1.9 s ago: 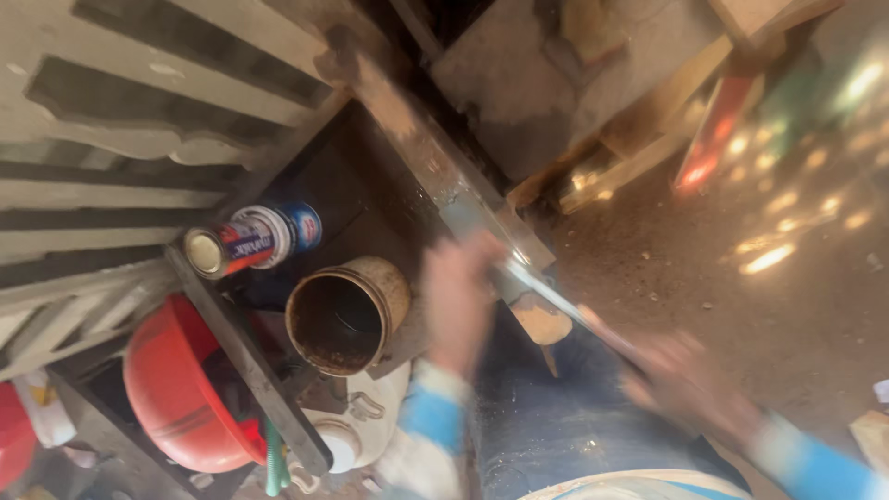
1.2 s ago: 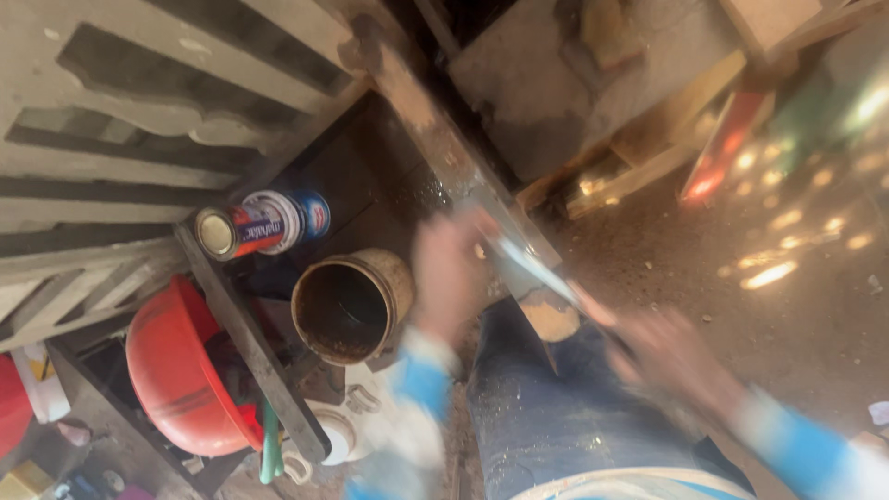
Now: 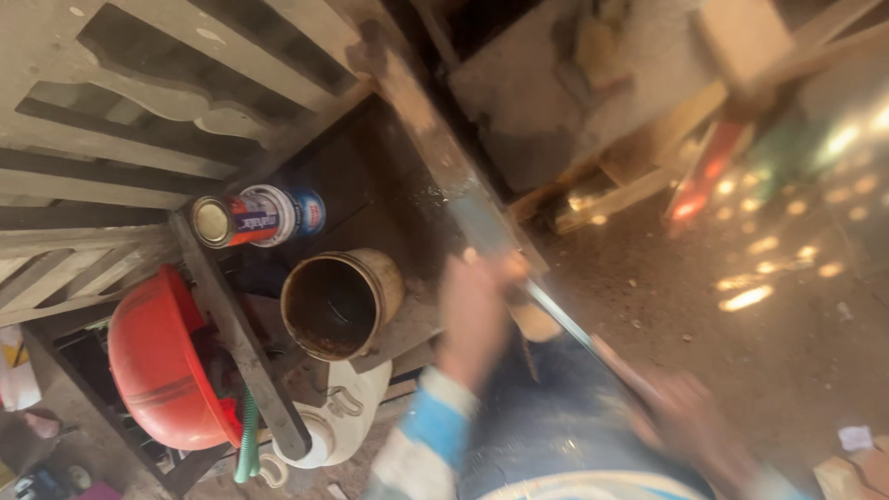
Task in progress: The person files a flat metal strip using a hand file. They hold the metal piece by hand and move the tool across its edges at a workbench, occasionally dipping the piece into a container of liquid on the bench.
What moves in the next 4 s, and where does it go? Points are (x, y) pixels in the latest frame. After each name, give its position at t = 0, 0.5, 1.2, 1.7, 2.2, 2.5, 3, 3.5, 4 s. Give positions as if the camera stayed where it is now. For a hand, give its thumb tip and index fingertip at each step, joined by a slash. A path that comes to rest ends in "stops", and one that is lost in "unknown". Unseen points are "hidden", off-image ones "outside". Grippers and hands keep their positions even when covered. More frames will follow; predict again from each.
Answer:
long flat metal strip: (578, 332) (469, 196) (469, 202) (460, 197) (353, 264) (264, 328) (178, 395) (162, 414) (154, 432)
left hand: (513, 272)/(524, 270) (408, 142)/(423, 129) (411, 150)/(424, 137) (412, 154)/(416, 138) (217, 234)/(227, 208) (105, 350)/(116, 331) (36, 465)/(74, 443) (13, 487)/(53, 464) outside/(54, 472)
right hand: (632, 404)/(602, 337) (519, 250)/(491, 206) (519, 251)/(490, 206) (510, 242)/(483, 203) (409, 288)/(367, 272) (332, 317)/(300, 322) (223, 358)/(227, 371) (206, 377)/(211, 380) (206, 400)/(199, 397)

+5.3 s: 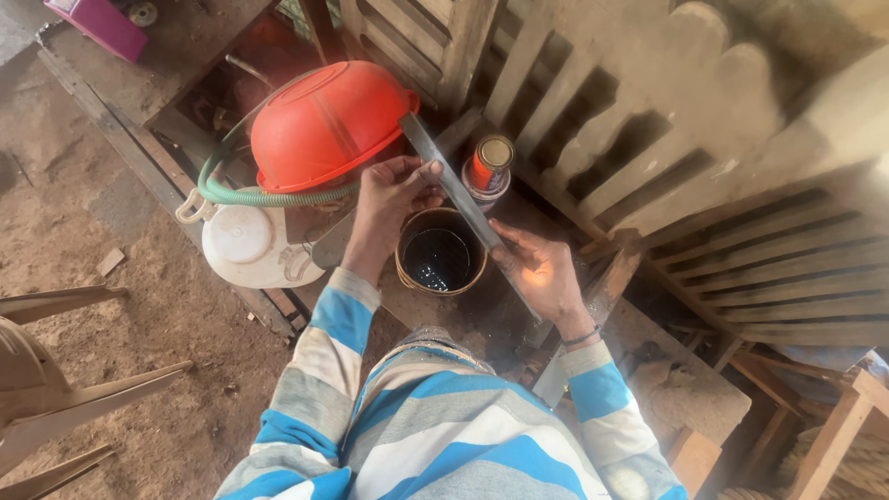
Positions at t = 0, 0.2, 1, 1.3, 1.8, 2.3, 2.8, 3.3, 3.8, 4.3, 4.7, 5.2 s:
long flat metal strip: (469, 211) (472, 213) (505, 218) (520, 271) (581, 328) (570, 376) (561, 391) (562, 397) (561, 398) (529, 454) (565, 346) (560, 360)
left hand: (435, 163)/(436, 167) (433, 170)/(435, 169) (504, 212)/(504, 201) (536, 275)/(543, 269) (461, 224)/(451, 234) (460, 236)/(454, 239) (556, 375)/(570, 366) (565, 345)/(574, 347) (566, 342)/(574, 345) (541, 391)/(554, 400) (577, 284)/(583, 290) (567, 301)/(576, 305)
right hand: (492, 253)/(492, 220) (494, 257)/(495, 224) (523, 260)/(537, 219) (557, 323)/(569, 256) (576, 381)/(599, 357) (556, 429)/(583, 411) (535, 447)/(565, 425) (541, 443)/(555, 424) (548, 441)/(555, 423) (496, 499)/(512, 476) (562, 376)/(564, 359) (548, 401)/(551, 380)

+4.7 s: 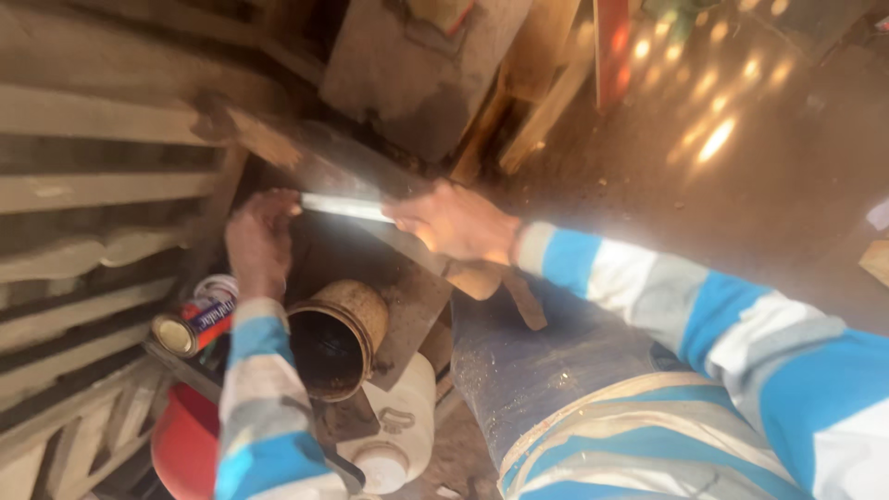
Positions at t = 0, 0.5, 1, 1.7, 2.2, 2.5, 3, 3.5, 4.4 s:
long flat metal strip: (375, 211) (393, 222) (493, 268) (450, 241) (516, 278) (372, 207) (480, 262) stops
left hand: (285, 210)/(293, 197) (308, 230)/(315, 207) (419, 271)/(428, 255) (372, 239)/(375, 224) (428, 270)/(434, 247) (289, 211)/(301, 199) (404, 269)/(406, 244) (390, 252)/(397, 235) (394, 263)/(397, 240)
right hand: (410, 222)/(392, 211) (444, 241)/(421, 229) (559, 296)/(529, 271) (507, 266)/(485, 247) (556, 296)/(527, 267) (432, 224)/(408, 214) (539, 282)/(516, 267) (532, 276)/(512, 257) (540, 284)/(519, 265)

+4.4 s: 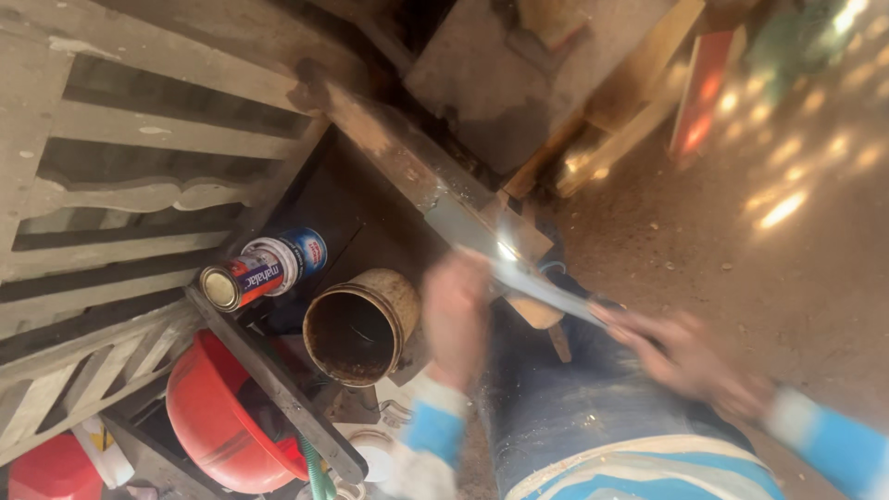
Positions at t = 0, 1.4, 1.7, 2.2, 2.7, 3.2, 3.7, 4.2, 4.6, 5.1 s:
long flat metal strip: (551, 294) (536, 283) (441, 216) (516, 266) (567, 305) (450, 216) (516, 259) (582, 318) (446, 205) (550, 288)
left hand: (467, 279)/(476, 257) (454, 271)/(464, 248) (360, 199)/(371, 188) (439, 259)/(449, 241) (486, 285)/(495, 269) (369, 189)/(376, 176) (426, 249)/(439, 233) (497, 301)/(511, 281) (359, 182)/(371, 173) (464, 280)/(480, 252)
right hand: (611, 335)/(590, 309) (599, 317)/(576, 293) (490, 239)/(471, 218) (583, 306)/(560, 284) (624, 342)/(595, 309) (486, 236)/(472, 218) (576, 294)/(555, 278) (637, 350)/(615, 317) (487, 230)/(472, 211) (617, 328)/(598, 302)

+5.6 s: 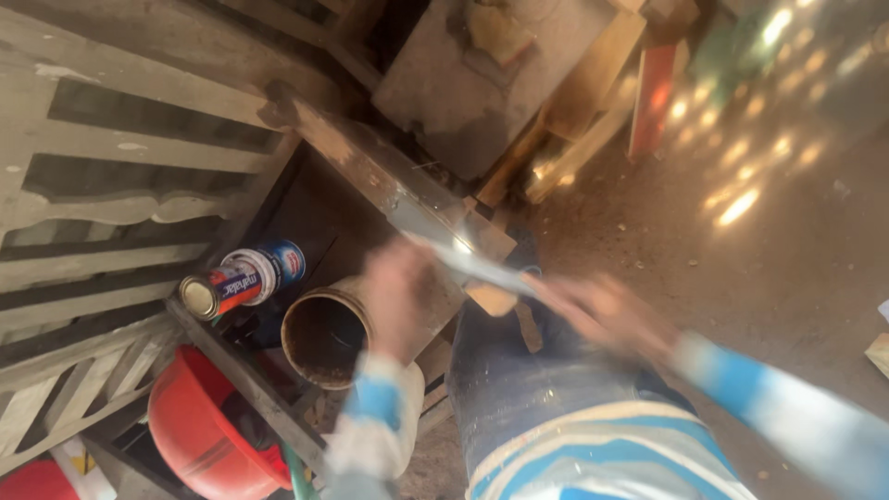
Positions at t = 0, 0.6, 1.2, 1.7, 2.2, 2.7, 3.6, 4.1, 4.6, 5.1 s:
long flat metal strip: (495, 274) (412, 212) (410, 208) (503, 272) (483, 265) (398, 206) (447, 233) (407, 210) (536, 288) (441, 236)
left hand: (421, 270)/(432, 250) (339, 195)/(350, 188) (328, 195)/(341, 184) (428, 270)/(440, 242) (405, 259)/(419, 241) (321, 191)/(329, 185) (361, 223)/(377, 207) (325, 199)/(343, 190) (450, 288)/(459, 270) (357, 229)/(376, 213)
right hand: (552, 310)/(527, 274) (454, 233)/(441, 219) (448, 227)/(433, 212) (561, 304)/(547, 287) (540, 290)/(525, 274) (428, 223)/(418, 207) (486, 253)/(468, 235) (447, 227)/(433, 213) (592, 327)/(581, 309) (494, 264)/(487, 253)

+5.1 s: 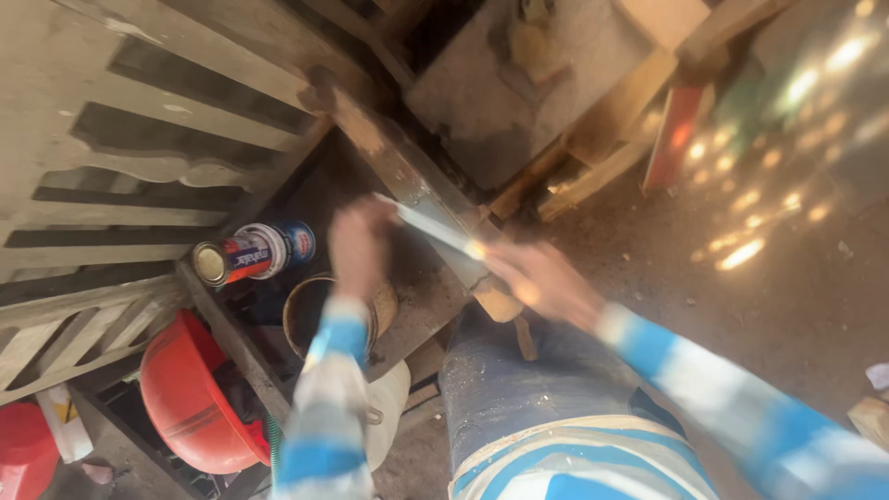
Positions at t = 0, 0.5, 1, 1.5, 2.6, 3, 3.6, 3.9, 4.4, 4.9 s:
long flat metal strip: (456, 240) (431, 209) (538, 311) (456, 234) (341, 250) (265, 309) (210, 322) (217, 306) (238, 303) (249, 326)
left hand: (376, 223)/(396, 210) (351, 187)/(371, 182) (454, 295)/(474, 273) (377, 209)/(396, 202) (248, 230)/(244, 214) (138, 317)/(128, 286) (106, 346)/(91, 314) (96, 345)/(109, 313) (134, 321)/(147, 312) (125, 350)/(131, 342)
right hand: (504, 274)/(497, 263) (468, 236)/(454, 217) (580, 352)/(566, 331) (497, 263)/(488, 255) (425, 293)/(389, 241) (344, 299)/(382, 327) (295, 309)/(333, 313) (302, 294)/(348, 288) (316, 296)/(361, 284) (322, 315)/(365, 301)

